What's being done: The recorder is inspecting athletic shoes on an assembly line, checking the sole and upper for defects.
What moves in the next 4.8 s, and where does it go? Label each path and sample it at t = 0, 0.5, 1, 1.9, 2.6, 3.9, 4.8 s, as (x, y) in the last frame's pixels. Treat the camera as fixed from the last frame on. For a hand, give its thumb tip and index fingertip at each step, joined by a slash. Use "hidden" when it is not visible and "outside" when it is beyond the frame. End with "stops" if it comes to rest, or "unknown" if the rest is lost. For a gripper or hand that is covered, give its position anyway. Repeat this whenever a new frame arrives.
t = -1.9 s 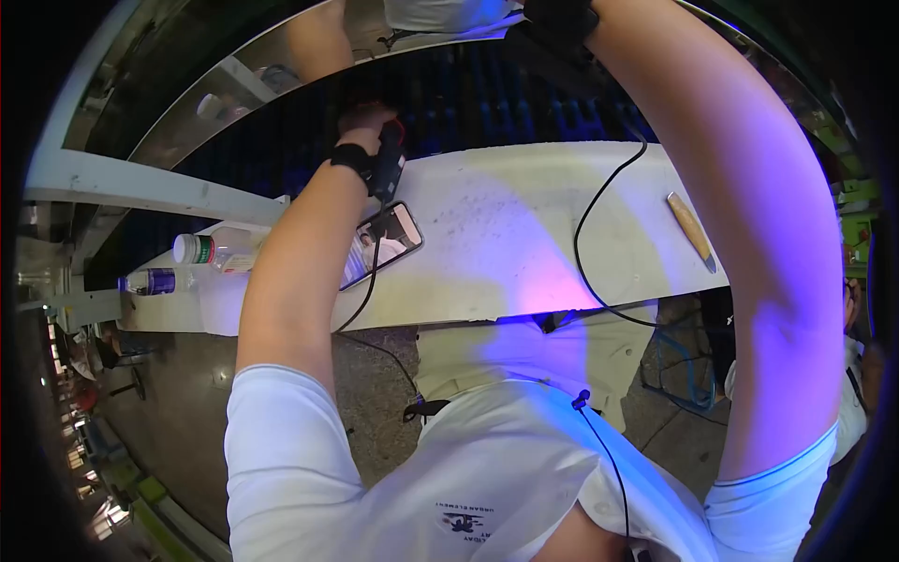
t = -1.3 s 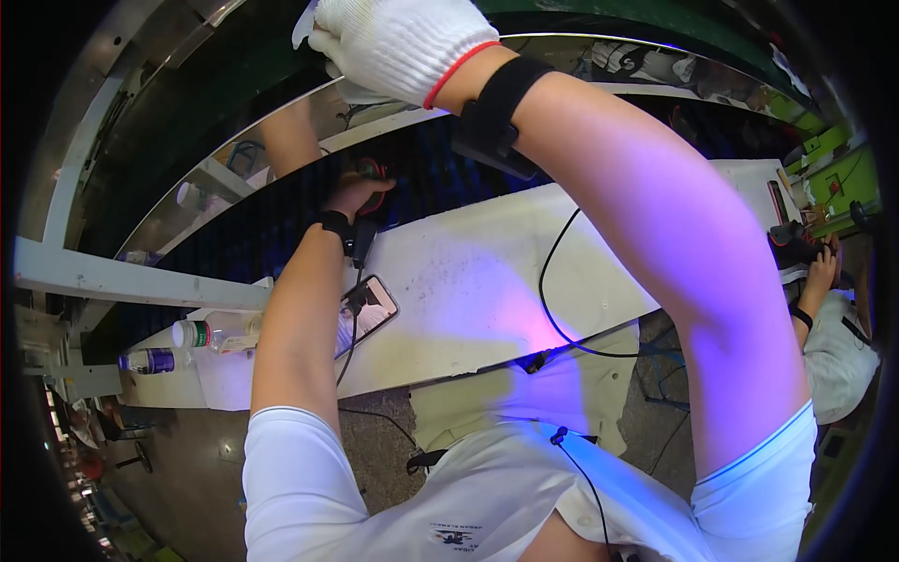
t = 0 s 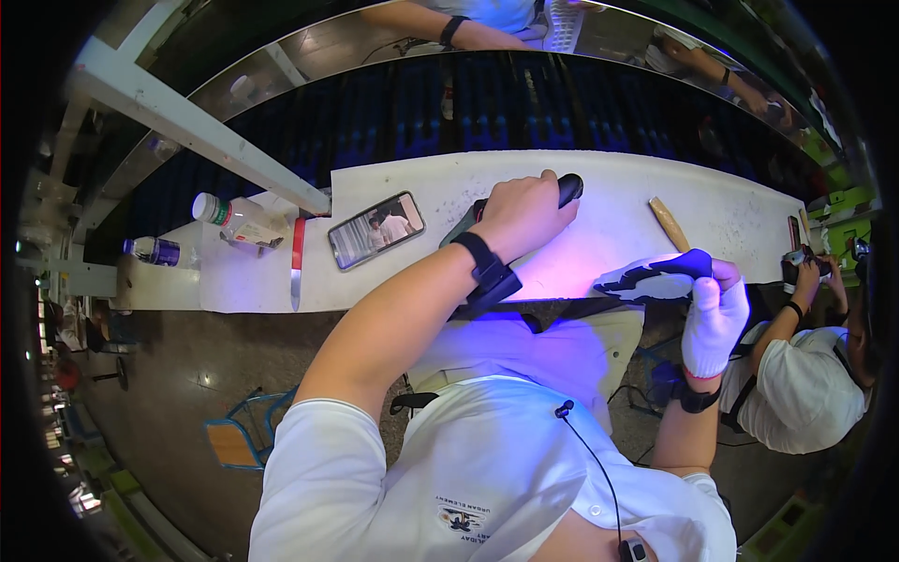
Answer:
black sneaker upper with pink laces: (523, 214) (579, 267) (582, 296) (531, 288) (470, 294) (590, 295) (610, 282)
white and black shoe sole: (653, 277) (619, 329) (587, 345) (519, 341) (469, 335) (593, 355) (603, 312)
left hand: (573, 209)/(546, 195) (584, 297)/(570, 271) (576, 369)/(542, 330) (536, 354)/(509, 290) (453, 352)/(450, 293) (594, 372)/(579, 343) (568, 304)/(584, 259)
right hand: (705, 278)/(697, 268) (642, 349)/(655, 320) (585, 359)/(612, 339) (517, 354)/(545, 326) (487, 338)/(520, 307) (592, 390)/(619, 309) (648, 322)/(651, 298)

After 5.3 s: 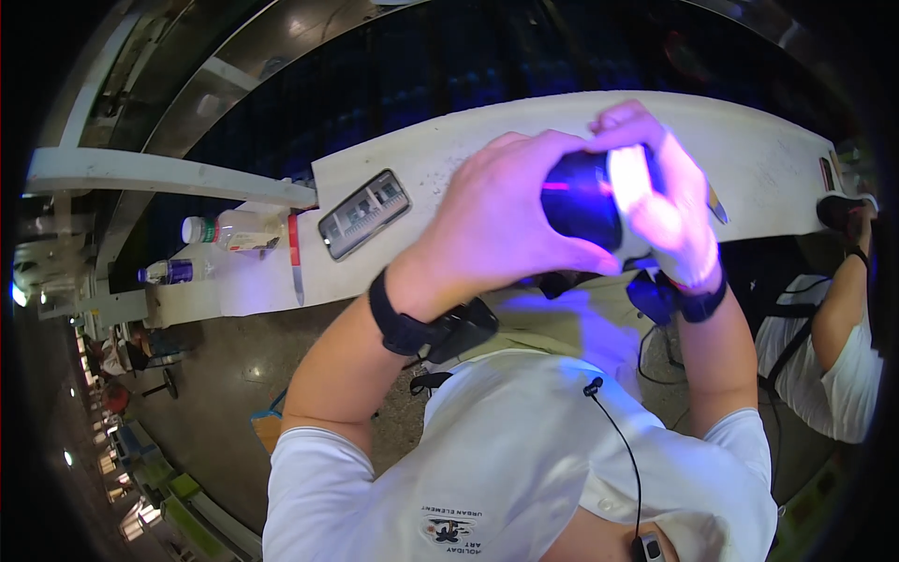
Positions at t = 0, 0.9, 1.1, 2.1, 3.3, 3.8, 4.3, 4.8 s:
black sneaker upper with pink laces: (579, 200) (642, 237) (669, 281) (676, 31) hidden hidden hidden hidden
white and black shoe sole: (631, 197) (663, 208) (695, 269) (627, 152) hidden hidden hidden hidden
left hand: (596, 266)/(589, 151) (625, 277)/(606, 183) (637, 308)/(642, 248) (471, 296)/(435, 212) (516, 169)/(509, 162) (514, 193)/(513, 183) (512, 189)/(511, 182) (528, 193)/(526, 187)
right hand: (609, 186)/(605, 138) (683, 191)/(624, 136) (723, 283)/(668, 212) (752, 130)/(810, 85) (485, 319)/(498, 292) (493, 291)/(499, 281) (470, 295)/(494, 275) (469, 286)/(488, 271)

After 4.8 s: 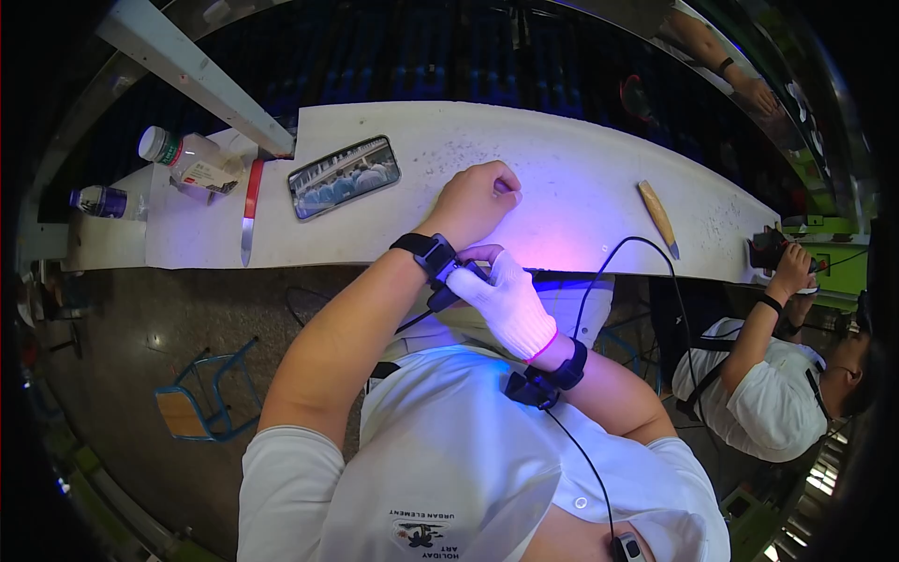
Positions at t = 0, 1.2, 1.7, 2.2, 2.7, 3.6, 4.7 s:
left hand: (515, 196)/(512, 190) (505, 218)/(502, 185) (503, 218)/(502, 185) (503, 216)/(501, 186) (499, 208)/(496, 180) (488, 206)/(481, 178) (492, 212)/(485, 181)
right hand: (448, 272)/(461, 262) (744, 350)/(734, 348) (614, 178)/(609, 187) (575, 187)/(580, 195) (562, 184)/(573, 192) (559, 194)/(561, 203) (582, 138)/(596, 147)

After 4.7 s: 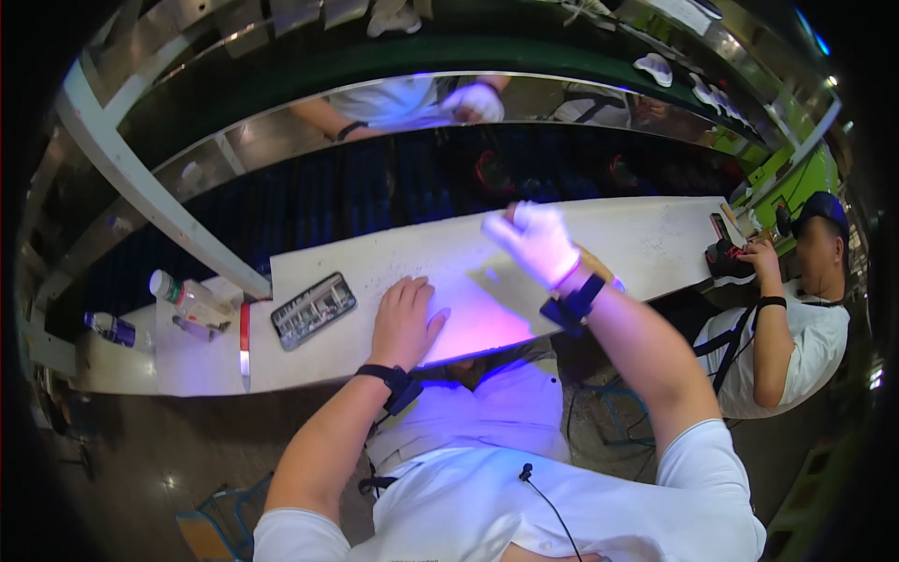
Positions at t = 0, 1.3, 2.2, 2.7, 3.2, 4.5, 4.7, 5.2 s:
black sneaker upper with pink laces: (493, 171) (493, 171) (465, 199) (420, 303) (422, 303) (506, 310) (503, 318) (495, 335)
white and black shoe sole: (653, 67) hidden hidden (510, 45) hidden (485, 361) (480, 378) (473, 406)
left hand: (442, 313)/(429, 290) (440, 298)/(433, 279) (461, 196)/(461, 196) (415, 336)/(394, 301) (441, 329)/(427, 287) (454, 368)/(449, 359) (471, 405)/(435, 375) (469, 422)/(426, 397)
right hand: (487, 226)/(504, 229) (536, 48)/(541, 51) (535, 54)/(535, 50) (546, 49)/(543, 45) unknown

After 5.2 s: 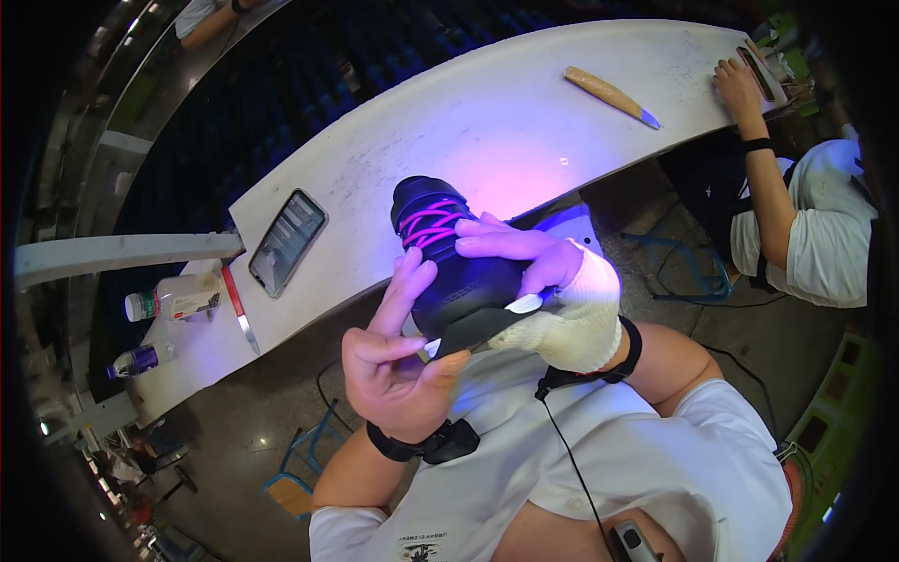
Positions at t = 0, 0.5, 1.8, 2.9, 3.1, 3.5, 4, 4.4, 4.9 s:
black sneaker upper with pink laces: (452, 260) (395, 256) (347, 280) (484, 239) (474, 244) (474, 246) (553, 184) (520, 192) (467, 172)
white and black shoe sole: (480, 325) (450, 323) (379, 345) (529, 292) (522, 300) (522, 304) (572, 217) (537, 226) (540, 141)
left hand: (468, 366)/(409, 336) (424, 335)/(410, 288) (373, 373)/(338, 326) (500, 300)/(476, 259) (532, 308)/(491, 283) (551, 312)/(503, 289) (519, 249)/(512, 219) (489, 255)/(478, 201) (509, 234)/(458, 113)
right hand: (487, 349)/(525, 296) (459, 344)/(496, 300) (422, 297)/(426, 275) (550, 360)/(535, 238) (533, 357)/(519, 247) (544, 368)/(539, 263) (622, 223)/(601, 174) (604, 215)/(590, 173) (560, 164)/(484, 79)

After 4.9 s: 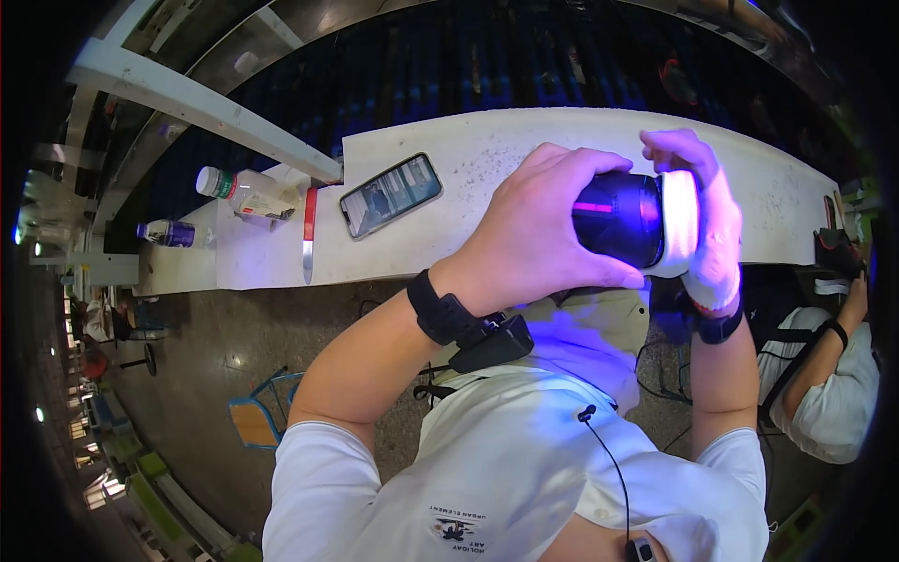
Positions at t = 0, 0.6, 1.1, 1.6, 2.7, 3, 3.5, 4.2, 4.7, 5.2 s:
black sneaker upper with pink laces: (615, 218) (557, 177) (626, 182) (696, 280) (554, 271) (560, 264) hidden hidden hidden hidden
white and black shoe sole: (677, 222) (602, 185) (654, 179) (725, 279) (569, 315) (588, 305) (713, 24) hidden hidden hidden
black sneaker upper with pink laces: (674, 77) (674, 77) (674, 77) (674, 77) (674, 77) (674, 77) (674, 77) (674, 77) (623, 61) (559, 203)
left hand: (620, 281)/(626, 168) (586, 209)/(551, 156) (635, 233)/(612, 151) (669, 317)/(683, 255) (534, 319)/(520, 267) (547, 311)/(543, 258) (531, 231)/(496, 161) (526, 239)/(517, 207) (533, 242)/(528, 209) (562, 254)/(575, 193)
right hand: (692, 247)/(650, 150) (585, 108)/(559, 106) (666, 154)/(636, 134) (750, 290)/(711, 204) (599, 303)/(602, 242) (601, 310)/(616, 240) unknown

